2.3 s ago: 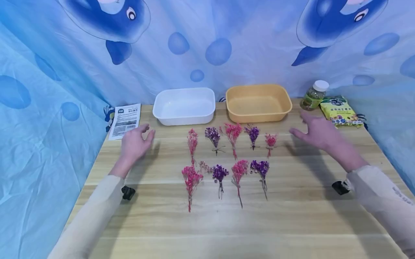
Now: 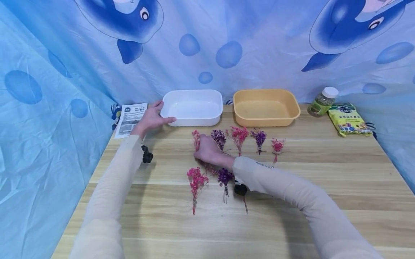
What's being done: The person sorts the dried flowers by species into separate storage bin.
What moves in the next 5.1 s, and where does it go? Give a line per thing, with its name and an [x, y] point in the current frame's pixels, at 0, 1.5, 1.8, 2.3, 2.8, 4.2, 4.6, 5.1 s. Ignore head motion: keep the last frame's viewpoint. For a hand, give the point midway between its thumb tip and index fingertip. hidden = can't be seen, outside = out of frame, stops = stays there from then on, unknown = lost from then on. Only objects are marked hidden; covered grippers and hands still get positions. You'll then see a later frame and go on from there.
slender pink dried flower sprig: [196, 142] [197, 125] [196, 115] [191, 108] [190, 107] hidden hidden hidden
right hand: [194, 147] [193, 127] [194, 117] [189, 109] [189, 107] [199, 106] [229, 123] [238, 138]

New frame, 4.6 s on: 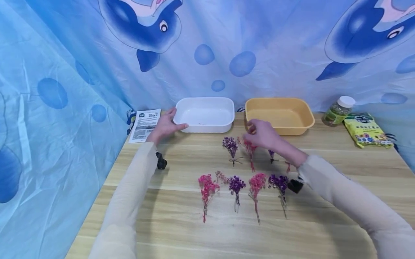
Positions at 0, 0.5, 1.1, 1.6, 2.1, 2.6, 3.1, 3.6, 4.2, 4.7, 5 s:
pink dried flower bunch: [250, 146] [250, 146] [252, 145] [252, 144] [254, 144] [257, 143] [256, 141] [254, 139] [246, 130] [234, 122] [226, 118]
right hand: [242, 130] [251, 145] [249, 146] [249, 145] [251, 145] [252, 143] [255, 142] [255, 140] [247, 133] [237, 126] [230, 122]

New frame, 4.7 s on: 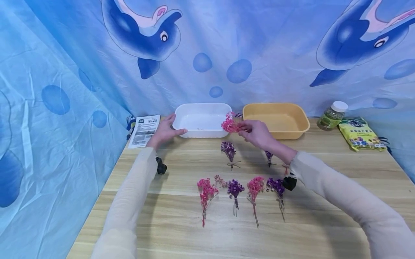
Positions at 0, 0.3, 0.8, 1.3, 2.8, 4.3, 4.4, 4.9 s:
pink dried flower bunch: [231, 125] [224, 121] [212, 116] [204, 115] [204, 120] stops
right hand: [235, 130] [228, 126] [215, 120] [207, 118] [207, 120] [291, 149] [294, 152] [293, 158]

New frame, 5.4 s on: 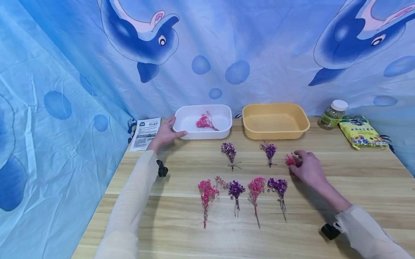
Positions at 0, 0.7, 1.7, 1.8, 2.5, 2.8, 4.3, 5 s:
small pink dried flower bunch: [291, 160] [293, 157] [286, 147] [284, 145] [260, 129] [248, 121] [216, 125] [216, 125]
right hand: [291, 161] [293, 157] [287, 147] [284, 145] [260, 128] [247, 120] [222, 107] [221, 159]

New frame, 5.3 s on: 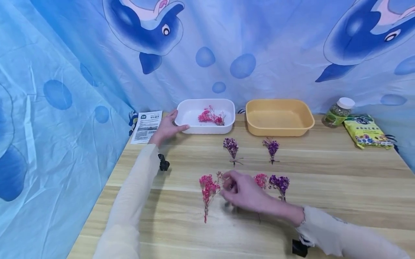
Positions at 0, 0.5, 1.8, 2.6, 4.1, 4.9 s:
pink dried flower bunch with side branch: [208, 188] [208, 188] [197, 187] [200, 187] [205, 148] [198, 119]
right hand: [218, 187] [210, 196] [193, 192] [197, 191] [200, 152] [194, 123]

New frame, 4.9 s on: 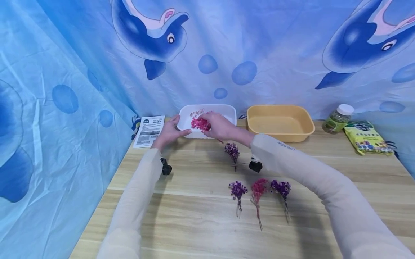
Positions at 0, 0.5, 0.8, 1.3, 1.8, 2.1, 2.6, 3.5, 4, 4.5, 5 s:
right hand: [197, 127] [195, 121] [194, 120] [192, 121] [191, 122] [192, 120] [207, 117] [261, 170] [263, 194] [258, 190] [255, 191]

